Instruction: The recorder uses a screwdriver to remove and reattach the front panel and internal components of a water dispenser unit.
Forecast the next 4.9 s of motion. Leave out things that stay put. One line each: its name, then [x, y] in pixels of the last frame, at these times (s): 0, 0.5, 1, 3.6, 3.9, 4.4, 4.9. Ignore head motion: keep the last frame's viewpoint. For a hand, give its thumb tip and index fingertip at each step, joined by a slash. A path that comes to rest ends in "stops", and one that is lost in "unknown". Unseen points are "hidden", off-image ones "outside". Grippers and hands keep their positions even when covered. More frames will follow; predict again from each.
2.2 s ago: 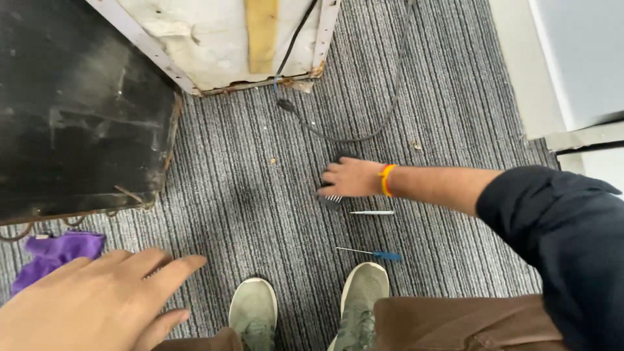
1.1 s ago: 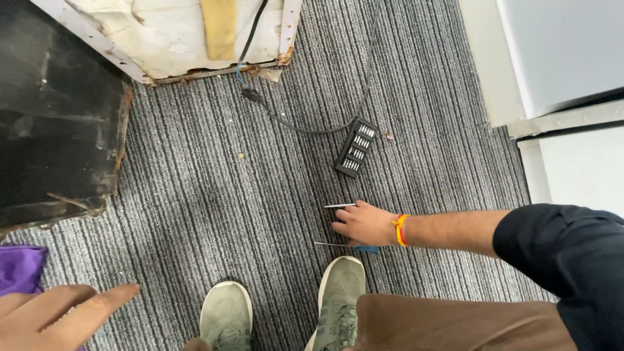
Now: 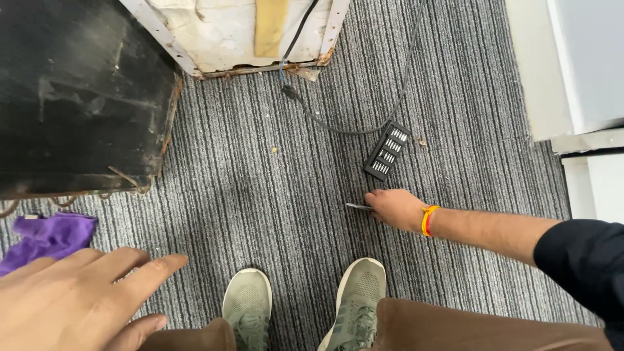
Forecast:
blue-handled screwdriver: [380, 209] [421, 201] [430, 203] [541, 154] [385, 86] [376, 90] [376, 98]
slim silver precision screwdriver: [365, 207] [397, 183] [418, 195] hidden hidden hidden hidden
left hand: [155, 327]/[177, 262] [120, 302]/[141, 234] [157, 263]/[173, 210] unknown
right hand: [376, 215]/[377, 203] [405, 189]/[404, 181] [347, 154]/[350, 154] [496, 172]/[505, 172] [381, 99]/[394, 97] [370, 108]/[374, 113] [371, 114]/[372, 123]

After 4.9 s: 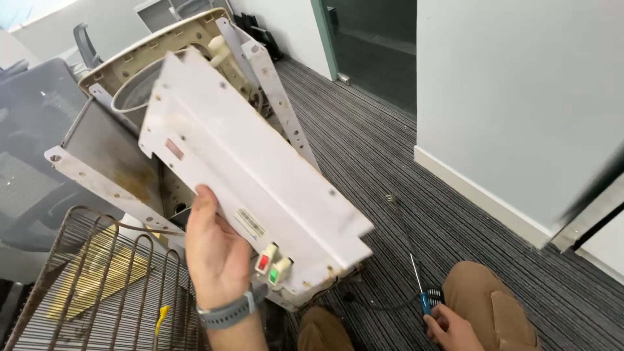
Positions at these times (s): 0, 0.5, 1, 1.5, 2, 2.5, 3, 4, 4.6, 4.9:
blue-handled screwdriver: [424, 297] [417, 302] [390, 322] hidden hidden hidden hidden hidden hidden hidden
white metal panel with red and green switches: [249, 175] [212, 109] [232, 141] [278, 202] [190, 146] [176, 154] [178, 156] [110, 111] [119, 95] [131, 103]
left hand: [197, 191]/[219, 178] [167, 121]/[191, 110] [181, 132]/[210, 122] [227, 177]/[233, 165] [168, 111]/[164, 94] [147, 121]/[156, 101] outside outside outside/[5, 161] [9, 162]/[36, 163]
right hand: [425, 317]/[430, 320] [424, 323]/[430, 326] [407, 333]/[408, 329] unknown

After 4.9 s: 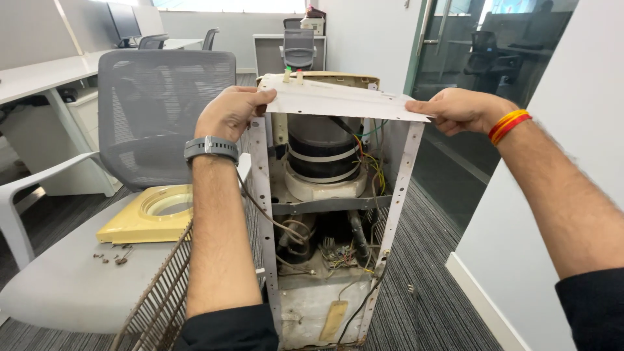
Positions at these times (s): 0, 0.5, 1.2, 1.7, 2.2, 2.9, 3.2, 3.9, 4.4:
white metal panel with red and green switches: [341, 99] [344, 104] [344, 103] [343, 102] [346, 111] [341, 117] [342, 121] [339, 146] [370, 176]
left hand: [274, 91]/[274, 100] [267, 93]/[268, 90] [271, 89]/[271, 86] [274, 100]/[262, 106] [279, 105]/[264, 96] [261, 73]/[256, 86] [264, 75]/[258, 85] [258, 76]/[260, 90] [288, 63]/[281, 67]
right hand: [407, 105]/[435, 119] [414, 132]/[433, 145] [420, 126]/[409, 129] [420, 105]/[414, 112] [412, 133]/[404, 136] [403, 148]/[398, 149] [401, 153]/[398, 152] [400, 165]/[398, 167] [414, 221]/[429, 201]

